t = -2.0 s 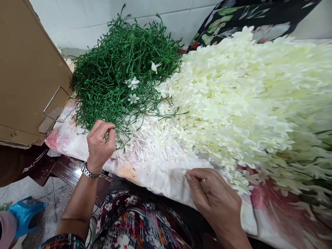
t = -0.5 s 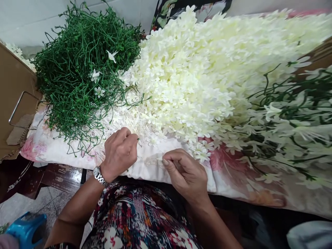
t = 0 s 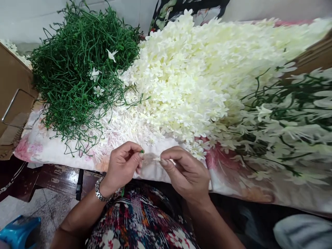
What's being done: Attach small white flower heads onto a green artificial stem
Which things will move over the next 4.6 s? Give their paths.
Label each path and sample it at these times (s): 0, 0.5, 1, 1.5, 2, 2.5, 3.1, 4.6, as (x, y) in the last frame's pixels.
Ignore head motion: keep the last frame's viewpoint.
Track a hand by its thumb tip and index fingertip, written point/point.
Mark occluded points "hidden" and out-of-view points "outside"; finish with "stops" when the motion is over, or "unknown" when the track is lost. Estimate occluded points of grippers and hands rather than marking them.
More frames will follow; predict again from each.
green artificial stem: (141, 152) (135, 157) (142, 160) (148, 162) (146, 163) (144, 161) (142, 160) (144, 162)
small white flower head: (156, 159) (150, 158) (160, 159) (156, 163) (150, 162) (147, 159) (145, 158) (148, 161)
left hand: (143, 153)/(143, 155) (146, 158)/(147, 161) (143, 160)/(154, 157) (146, 163)/(149, 164) (143, 163)/(150, 165) (142, 161)/(147, 166) (142, 160)/(147, 165) (142, 163)/(147, 164)
right hand: (164, 162)/(164, 162) (153, 162)/(150, 159) (165, 162)/(165, 161) (162, 166)/(159, 164) (158, 165)/(152, 162) (154, 162)/(151, 164) stops

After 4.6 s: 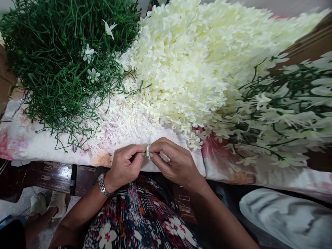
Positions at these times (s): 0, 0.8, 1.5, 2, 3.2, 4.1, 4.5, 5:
green artificial stem: (144, 153) (145, 151) (133, 157) (134, 161) (128, 152) (119, 149) (129, 152) (131, 152)
small white flower head: (148, 151) (148, 151) (136, 158) (128, 164) (119, 154) (109, 149) (122, 150) (119, 157)
small white flower head: hidden hidden hidden hidden (136, 151) (127, 147) (141, 151) (142, 155)
left hand: (141, 154)/(147, 155) (141, 152)/(147, 156) (127, 142)/(128, 140) (134, 167)/(146, 155) (133, 153)/(130, 155) (125, 149)/(120, 150) (139, 152)/(135, 153) (139, 156)/(139, 157)
right hand: (153, 153)/(151, 154) (154, 152)/(151, 154) (146, 164)/(139, 161) (145, 170)/(135, 167) (152, 150)/(149, 146) (150, 143)/(150, 146) (147, 154)/(148, 153) (147, 155)/(146, 153)

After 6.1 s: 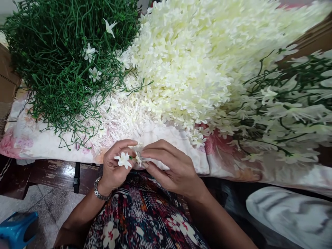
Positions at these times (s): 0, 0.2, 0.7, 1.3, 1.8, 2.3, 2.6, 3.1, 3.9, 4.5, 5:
green artificial stem: (131, 158) (132, 158) (129, 155) (126, 152) (128, 156) (130, 159) (130, 155) (135, 157) (137, 156) stops
small white flower head: (123, 160) (123, 161) (120, 156) (122, 157) (119, 157) (125, 164) (119, 162) (126, 170) (137, 170) stops
left hand: (136, 160)/(134, 145) (136, 160)/(133, 152) (135, 157)/(135, 157) (132, 156)/(129, 157) (131, 155)/(130, 157) (131, 160)/(135, 160) (131, 157)/(138, 155) (131, 162)/(140, 157) (134, 161)/(138, 162) stops
right hand: (148, 164)/(140, 157) (147, 162)/(140, 159) (145, 160)/(139, 157) (135, 172)/(128, 150) (136, 160)/(130, 151) (137, 160)/(134, 156) (144, 156)/(142, 154) (149, 158)/(143, 159) (148, 155)/(143, 159) (146, 156)/(141, 157) (147, 157)/(139, 156)

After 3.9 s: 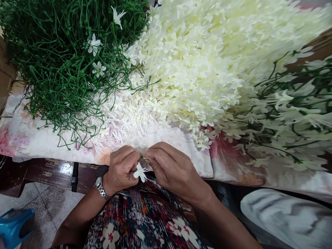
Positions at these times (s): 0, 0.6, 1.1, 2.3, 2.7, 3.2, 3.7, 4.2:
small white flower head: (140, 172) (139, 171) (138, 171) (134, 169) (137, 170) (138, 166) (133, 164) (138, 166)
left hand: (137, 163)/(142, 164) (136, 163)/(142, 163) (136, 163)/(143, 163) (134, 165)/(143, 162) (133, 164)/(141, 162) (131, 161)/(141, 157) (131, 160)/(143, 153) (129, 162)/(141, 155)
right hand: (153, 158)/(147, 161) (151, 158)/(146, 159) (152, 159)/(144, 159) (147, 158)/(147, 161) (148, 157)/(147, 160) (146, 155)/(140, 156) (150, 156)/(144, 156) (149, 155)/(142, 156)

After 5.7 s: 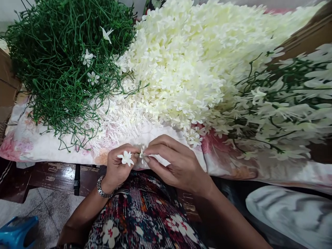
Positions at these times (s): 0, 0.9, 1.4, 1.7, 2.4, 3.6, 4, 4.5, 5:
green artificial stem: (136, 155) (138, 155) (132, 154) (131, 155) (138, 161) (129, 161) (129, 163) (129, 160) (135, 154)
small white flower head: (126, 158) (137, 165) (124, 156) (122, 156) (130, 159) (135, 158) (136, 162) (135, 159) (128, 154)
small white flower head: (143, 154) (141, 152) (139, 154) (140, 156) (145, 163) (145, 158) (146, 156) (144, 154) (139, 156)
left hand: (138, 155)/(143, 157) (132, 162)/(141, 158) (134, 155)/(139, 157) (140, 159)/(139, 161) (146, 167)/(138, 172) (144, 162)/(143, 169) (142, 161)/(144, 168) (141, 160)/(140, 166) (141, 159)/(131, 165)
right hand: (149, 158)/(144, 156) (147, 154)/(145, 156) (152, 156)/(148, 150) (162, 160)/(157, 154) (152, 165)/(149, 165) (153, 160)/(148, 162) (152, 158)/(148, 158) (150, 158)/(146, 157) (148, 157)/(139, 158)

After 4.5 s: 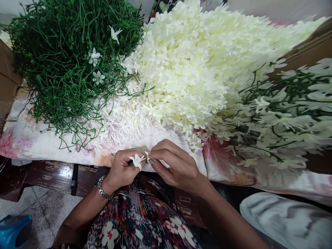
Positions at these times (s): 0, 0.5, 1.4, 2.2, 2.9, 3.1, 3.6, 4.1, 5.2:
green artificial stem: (131, 162) (138, 157) (159, 165) (157, 156) (154, 158) (155, 157) (153, 155) (152, 154) (157, 147)
small white flower head: (137, 161) (131, 156) (152, 170) (150, 170) (149, 174) (150, 176) (151, 174) (150, 172) (150, 182)
small white flower head: (147, 157) (142, 158) (168, 163) (167, 155) (162, 157) (162, 158) (159, 155) (157, 154) (183, 149)
left hand: (144, 162)/(143, 169) (145, 162)/(133, 167) (153, 166)/(166, 169) (156, 164)/(164, 153) (153, 166)/(158, 155) (155, 168)/(159, 154) (154, 165)/(156, 155) (148, 162)/(155, 153) (156, 163)/(157, 134)
right hand: (153, 160)/(150, 160) (151, 159)/(143, 161) (178, 163)/(172, 166) (178, 162)/(173, 155) (174, 163)/(166, 156) (172, 161)/(165, 157) (166, 157)/(162, 158) (166, 156)/(158, 155) (189, 150)/(185, 152)

